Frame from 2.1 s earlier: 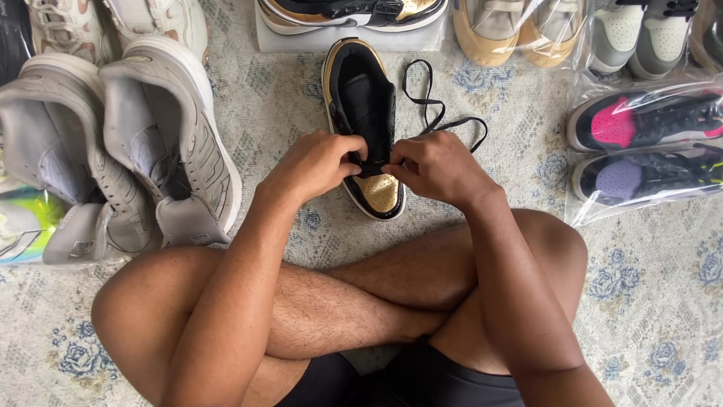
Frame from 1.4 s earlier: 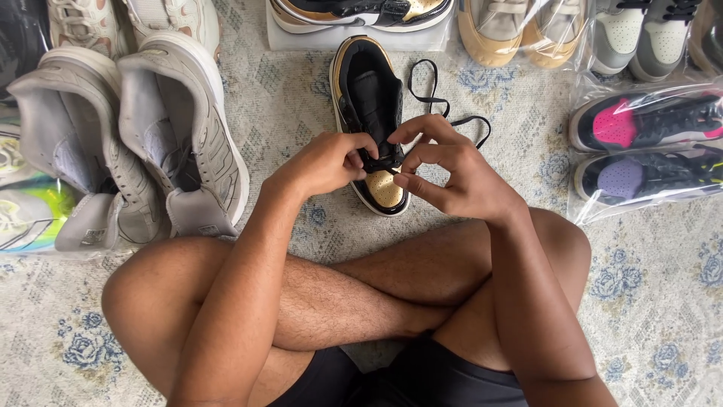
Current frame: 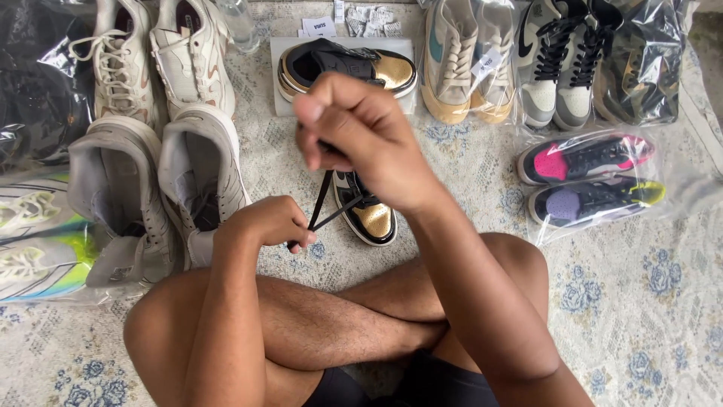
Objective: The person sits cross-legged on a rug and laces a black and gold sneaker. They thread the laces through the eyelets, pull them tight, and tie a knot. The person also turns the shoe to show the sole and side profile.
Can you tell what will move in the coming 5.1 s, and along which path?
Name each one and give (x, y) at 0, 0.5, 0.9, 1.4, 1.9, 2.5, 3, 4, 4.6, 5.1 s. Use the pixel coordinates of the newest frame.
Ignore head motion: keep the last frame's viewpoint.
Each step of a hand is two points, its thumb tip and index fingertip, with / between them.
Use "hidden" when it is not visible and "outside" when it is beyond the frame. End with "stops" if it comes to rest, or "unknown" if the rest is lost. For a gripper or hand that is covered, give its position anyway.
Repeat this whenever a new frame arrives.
black and gold sneaker: (364, 198) (364, 198) (364, 198) (372, 161) (372, 157) (382, 144) (371, 149) (352, 156) stops
black shoelace: (323, 203) (289, 174) (324, 202) (369, 200) (373, 198) (399, 178) (404, 170) (392, 179) (392, 182) (389, 183)
left hand: (308, 244)/(301, 251) (297, 146)/(311, 170) (314, 226)/(297, 225) (365, 206)/(357, 205) (360, 195)/(358, 199) (381, 178)/(382, 193) (378, 172)/(380, 186) (376, 173)/(380, 187) (377, 175)/(377, 189) (371, 176)/(369, 189)
right hand: (308, 108)/(308, 141) (270, 173)/(268, 164) (376, 178)/(380, 163) (382, 199)/(395, 200) (386, 184)/(397, 200) (452, 139)/(442, 164) (444, 118)/(441, 141) (419, 140)/(421, 164) (416, 155)/(423, 176) (406, 160)/(418, 184)

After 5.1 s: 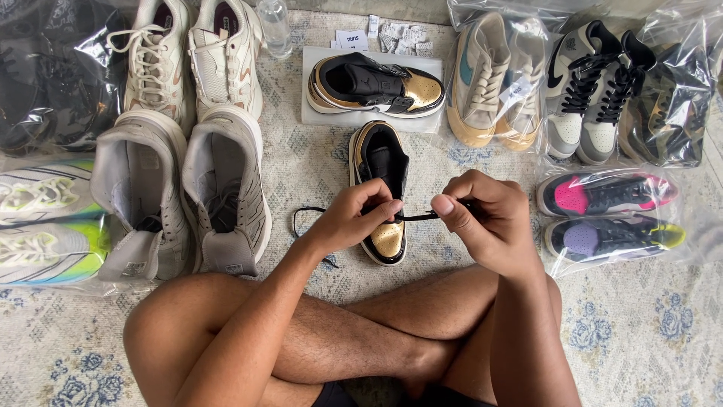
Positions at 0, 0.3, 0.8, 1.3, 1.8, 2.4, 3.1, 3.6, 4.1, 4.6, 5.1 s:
black and gold sneaker: (378, 190) (376, 194) (376, 195) (376, 195) (376, 195) (376, 195) (371, 196) (374, 196) (375, 200) (368, 197) (373, 204)
black shoelace: (416, 216) (412, 219) (390, 220) (388, 220) (399, 222) (387, 223) (378, 221) (379, 222) (392, 226) stops
left hand: (395, 206)/(391, 217) (373, 213)/(366, 203) (352, 228)/(346, 236) (354, 226)/(348, 237) (360, 200)/(361, 213) (275, 162)/(283, 175) (360, 225)/(354, 220) (355, 225)/(351, 233) (366, 197)/(346, 155) (357, 194)/(353, 151) (368, 177)/(360, 174)
right hand: (441, 198)/(449, 222) (435, 204)/(454, 187) (416, 232)/(411, 231) (417, 228)/(418, 231) (431, 204)/(426, 220) (492, 195)/(481, 213) (398, 225)/(401, 223) (402, 220)/(405, 224) (388, 182)/(383, 172) (364, 165)/(363, 152) (378, 182)/(378, 169)

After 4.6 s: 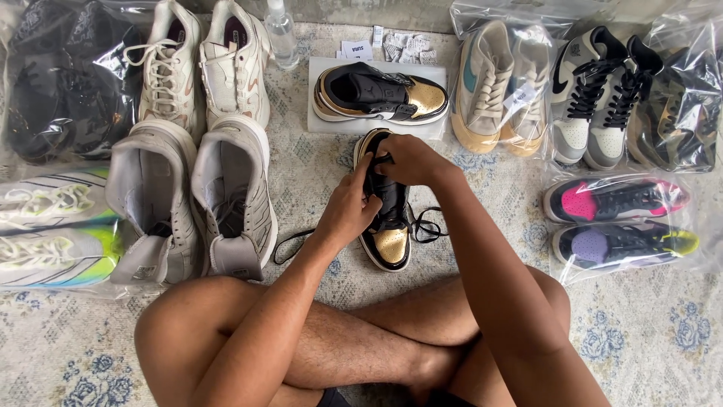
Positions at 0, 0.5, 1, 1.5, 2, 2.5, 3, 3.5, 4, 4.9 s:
black shoelace: (407, 225) (407, 225) (407, 225) (407, 225) (407, 225) (407, 225) (407, 225) (407, 225) (394, 217) (392, 235)
left hand: (374, 197)/(370, 155) (384, 180)/(377, 177) (376, 175)/(367, 181) (381, 175)/(369, 181) (385, 171)/(379, 181) (392, 176)/(384, 181) (381, 161)/(386, 175) (401, 184)/(386, 183) (379, 150)/(375, 159) (364, 153)/(364, 156)
right hand: (381, 169)/(379, 156) (394, 185)/(394, 172) (393, 176)/(396, 169) (397, 163)/(397, 170) (392, 167)/(393, 170) (399, 175)/(395, 171) (398, 172)/(396, 170) (399, 170)/(397, 173) (405, 167)/(420, 146) (401, 195)/(402, 179)

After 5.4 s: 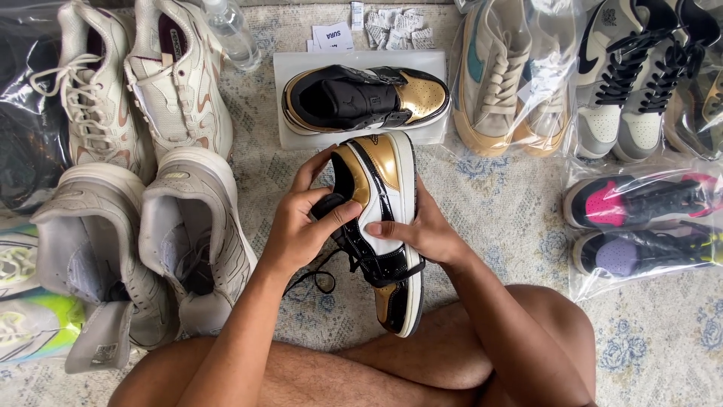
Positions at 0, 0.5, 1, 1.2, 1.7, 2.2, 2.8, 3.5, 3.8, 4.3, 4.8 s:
black and gold sneaker: (378, 230) (382, 218) (374, 223) (374, 223) (369, 218) (377, 178) (347, 194) stops
black shoelace: (378, 275) (375, 266) (375, 282) (375, 282) (374, 279) (326, 281) (324, 269) stops
left hand: (360, 208)/(352, 209) (369, 206)/(337, 163) (360, 218)/(337, 162) (362, 215)/(338, 161) (347, 206)/(331, 160) (376, 224)/(283, 138) (330, 178)/(320, 144) (320, 180)/(311, 153) (332, 184)/(316, 151) (340, 185)/(316, 151) (334, 189)/(309, 157)
right hand: (373, 236)/(384, 181) (366, 228)/(408, 152) (372, 234)/(396, 158) (373, 230)/(396, 157) (391, 227)/(398, 149) (364, 221)/(420, 148) (344, 232)/(384, 175) (345, 229)/(380, 179) stops

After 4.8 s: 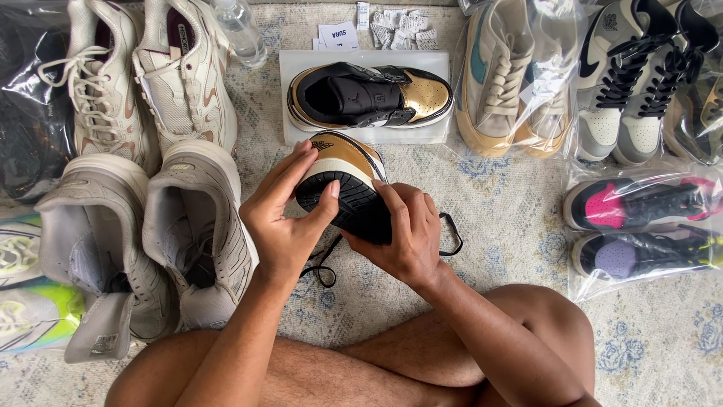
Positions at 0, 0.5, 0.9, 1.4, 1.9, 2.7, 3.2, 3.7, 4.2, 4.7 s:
left hand: (337, 184)/(313, 152) (328, 182)/(311, 163) (328, 180)/(312, 159) (331, 180)/(313, 160) (326, 179)/(308, 158) (323, 173)/(307, 162) (331, 176)/(315, 157) (331, 176)/(322, 160) (330, 173)/(323, 166) (323, 169)/(322, 166)

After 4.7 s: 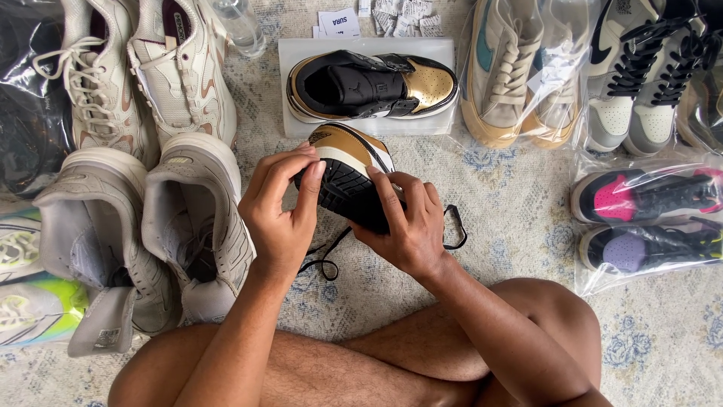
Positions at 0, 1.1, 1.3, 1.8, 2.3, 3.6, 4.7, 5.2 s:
black and gold sneaker: (348, 181) (339, 167) (334, 176) (323, 178) (339, 201) (352, 190) (368, 216) (377, 225)
black shoelace: (324, 261) (329, 243) (325, 246) (316, 254) (382, 205) (375, 238) (269, 282) (277, 273)
left hand: (319, 161)/(318, 159) (330, 189)/(280, 135) (292, 183)/(257, 137) (233, 174)/(234, 143) (232, 153)/(258, 130) (334, 178)/(305, 130) (368, 203)/(348, 156) (365, 197)/(362, 166)
right hand: (355, 212)/(370, 166) (358, 222)/(389, 135) (376, 245)/(385, 147) (387, 266)/(393, 137) (416, 253)/(383, 139) (360, 244)/(391, 144) (368, 204)/(370, 177) (391, 208)/(386, 204)

